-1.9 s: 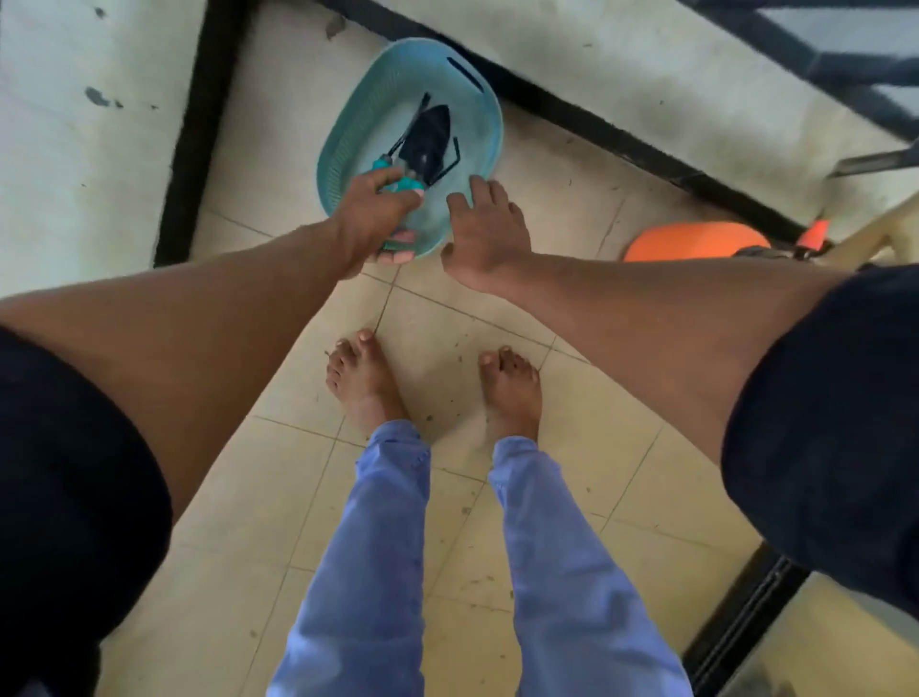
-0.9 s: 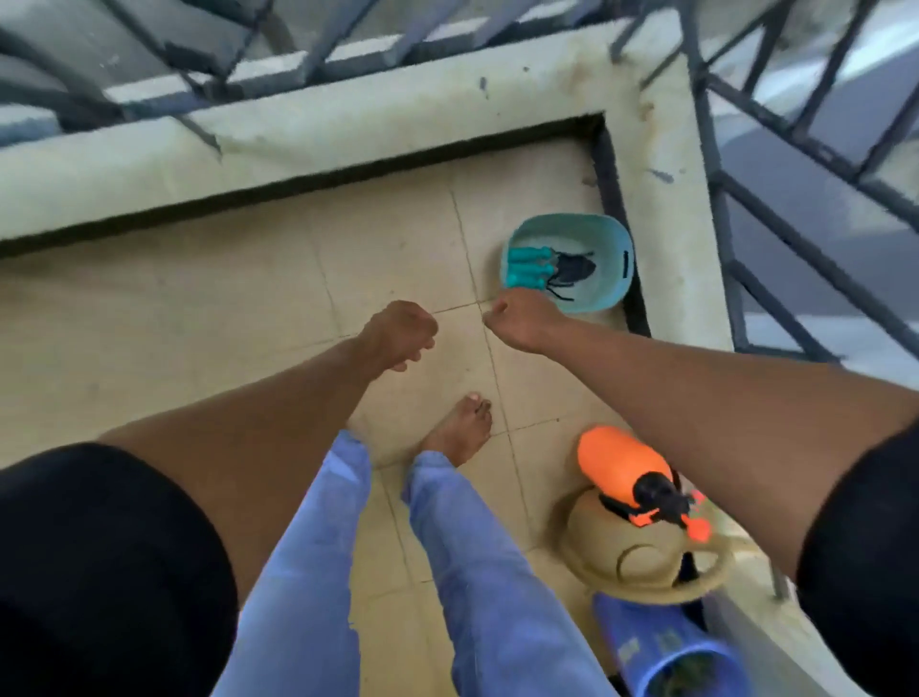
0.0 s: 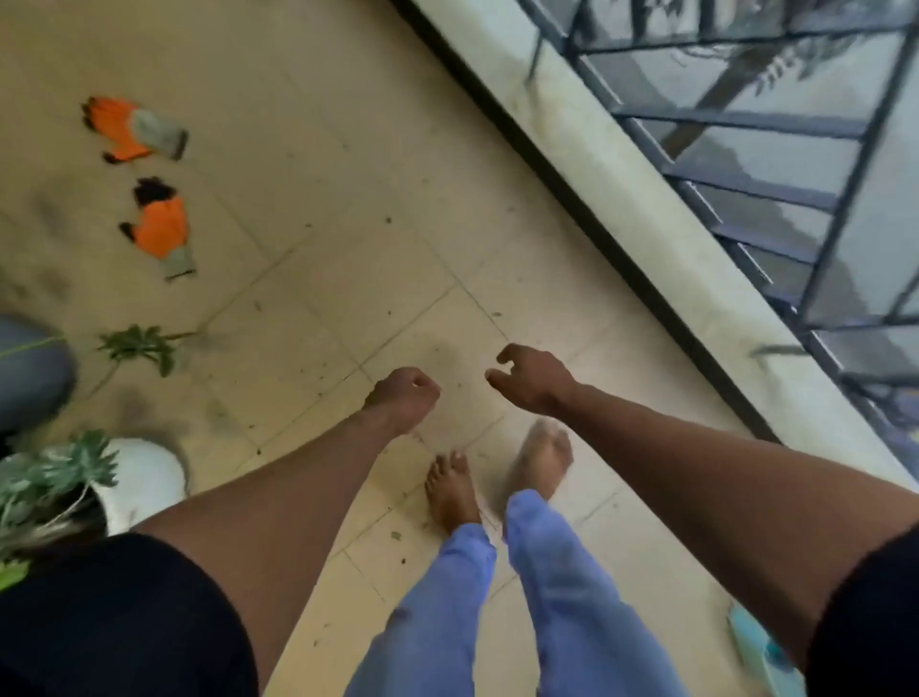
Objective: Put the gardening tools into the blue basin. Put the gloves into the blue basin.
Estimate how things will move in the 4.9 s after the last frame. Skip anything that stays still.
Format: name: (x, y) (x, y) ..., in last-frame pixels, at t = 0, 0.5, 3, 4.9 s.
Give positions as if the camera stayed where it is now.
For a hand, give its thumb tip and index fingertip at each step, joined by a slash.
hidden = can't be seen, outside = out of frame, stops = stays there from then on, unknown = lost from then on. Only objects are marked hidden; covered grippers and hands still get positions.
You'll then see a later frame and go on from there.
orange gardening glove: (132, 129) (132, 129) (112, 135) (60, 230)
orange gardening glove: (161, 228) (161, 228) (161, 228) (90, 188)
left hand: (432, 387)/(436, 391) (308, 330)/(316, 334) (148, 195)/(172, 198) (20, 229)/(62, 216)
right hand: (488, 370)/(502, 359) (341, 274)/(356, 271) (110, 142)/(124, 142) (53, 179)/(68, 185)

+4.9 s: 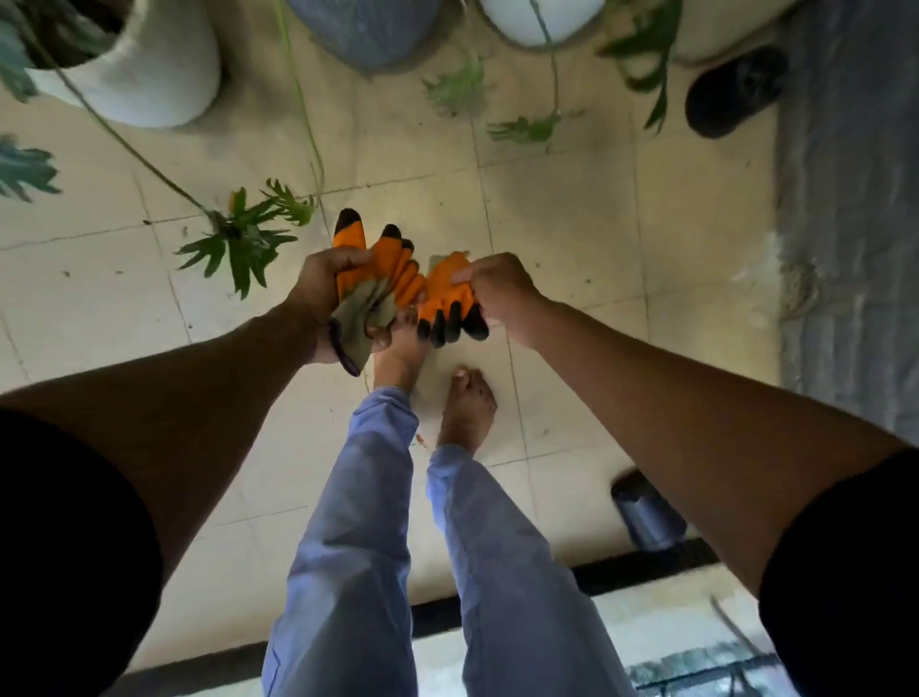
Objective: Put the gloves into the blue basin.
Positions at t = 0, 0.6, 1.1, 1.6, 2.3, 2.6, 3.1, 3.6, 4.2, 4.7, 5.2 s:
orange gardening glove: (369, 280) (158, 403) (13, 521) (34, 519) outside outside outside outside outside outside outside
orange gardening glove: (449, 296) (257, 351) outside outside outside outside outside outside outside outside outside
left hand: (368, 256)/(401, 277) (139, 424)/(184, 380) outside (183, 504)/(187, 503) outside outside outside outside outside outside outside
right hand: (460, 280)/(454, 284) (268, 342)/(286, 341) outside outside outside outside outside outside outside outside outside

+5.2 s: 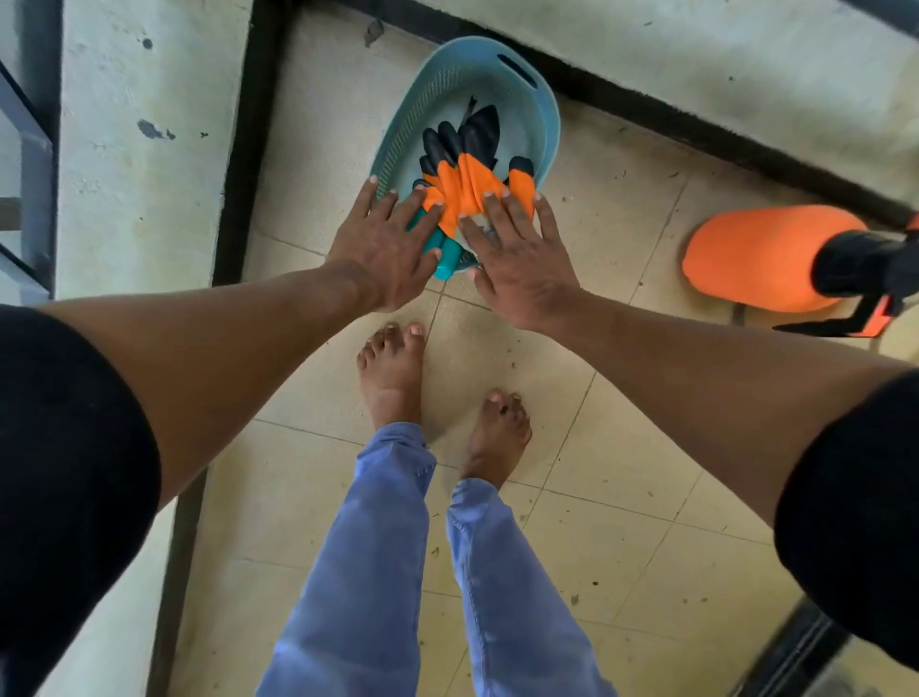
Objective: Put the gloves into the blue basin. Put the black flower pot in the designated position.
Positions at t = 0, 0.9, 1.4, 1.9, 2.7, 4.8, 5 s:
orange gardening glove: (455, 184) (462, 210) (462, 210) hidden hidden hidden hidden
orange gardening glove: (478, 184) (481, 210) (481, 210) hidden hidden hidden hidden
left hand: (441, 247)/(435, 198) (453, 399)/(442, 379) (387, 613)/(390, 614) outside outside outside outside
right hand: (474, 272)/(471, 217) (498, 379)/(499, 369) (422, 538)/(431, 528) outside outside outside outside

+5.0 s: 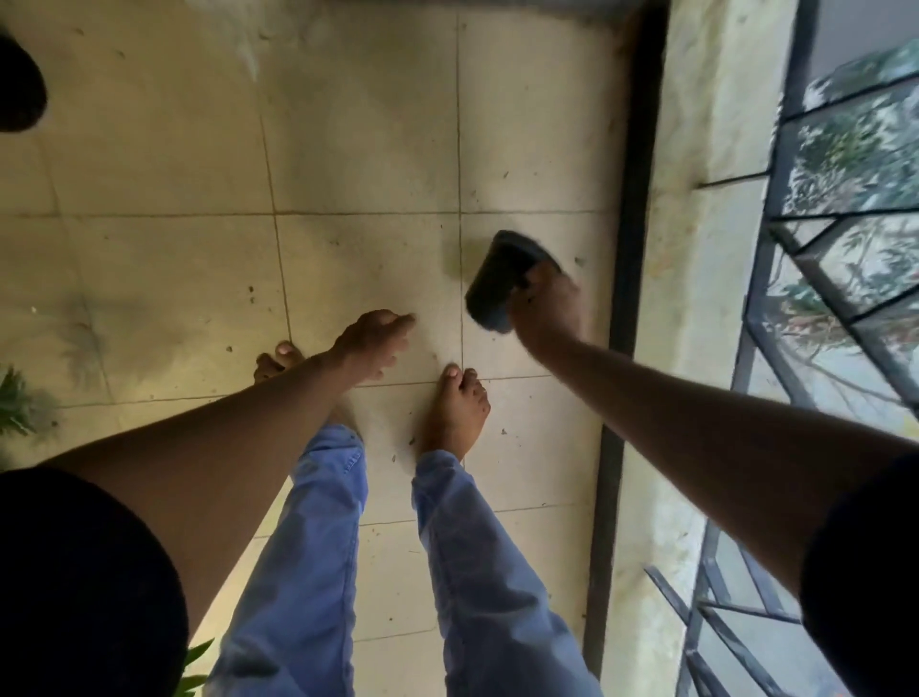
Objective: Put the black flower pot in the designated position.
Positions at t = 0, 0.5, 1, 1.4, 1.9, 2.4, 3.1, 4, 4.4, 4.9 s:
small black flower pot: (507, 280) (202, 302) (67, 306) (14, 268) (76, 281) (17, 365) (179, 552) outside outside outside
small black flower pot: (17, 85) (17, 85) (17, 85) (19, 70) outside (107, 184) (122, 400) outside outside outside
left hand: (416, 316)/(410, 331) (199, 306)/(217, 311) (52, 317)/(62, 326) (4, 281)/(36, 282) (69, 301)/(89, 300) (3, 383)/(33, 381) (192, 560)/(195, 556) outside outside outside
right hand: (528, 294)/(526, 280) (265, 307)/(238, 286) (30, 167)/(9, 123) (148, 212)/(84, 135) (216, 201)/(208, 200) (39, 187)/outside (23, 477)/(26, 419) outside outside outside

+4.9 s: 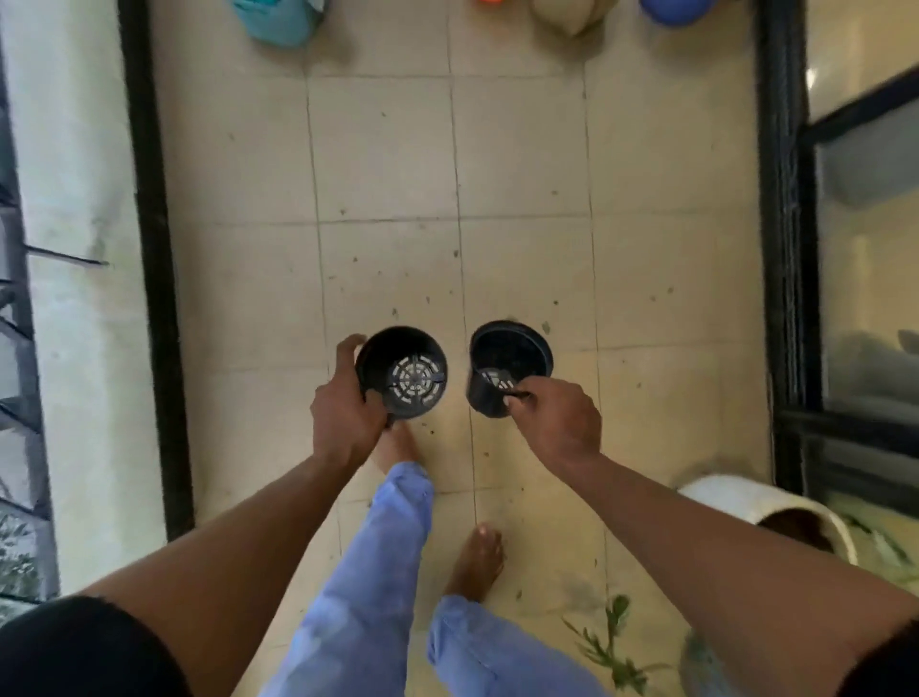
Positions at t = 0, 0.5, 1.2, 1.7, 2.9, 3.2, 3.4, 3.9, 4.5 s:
small black flower pot: (402, 372) (358, 170) outside outside outside outside outside outside outside
small black flower pot: (510, 366) (447, 163) outside outside outside stops
left hand: (374, 402)/(369, 344) (319, 194)/(313, 138) outside outside outside outside outside outside outside
right hand: (511, 397)/(513, 391) (456, 202)/(461, 206) outside/(471, 3) outside outside outside outside outside outside

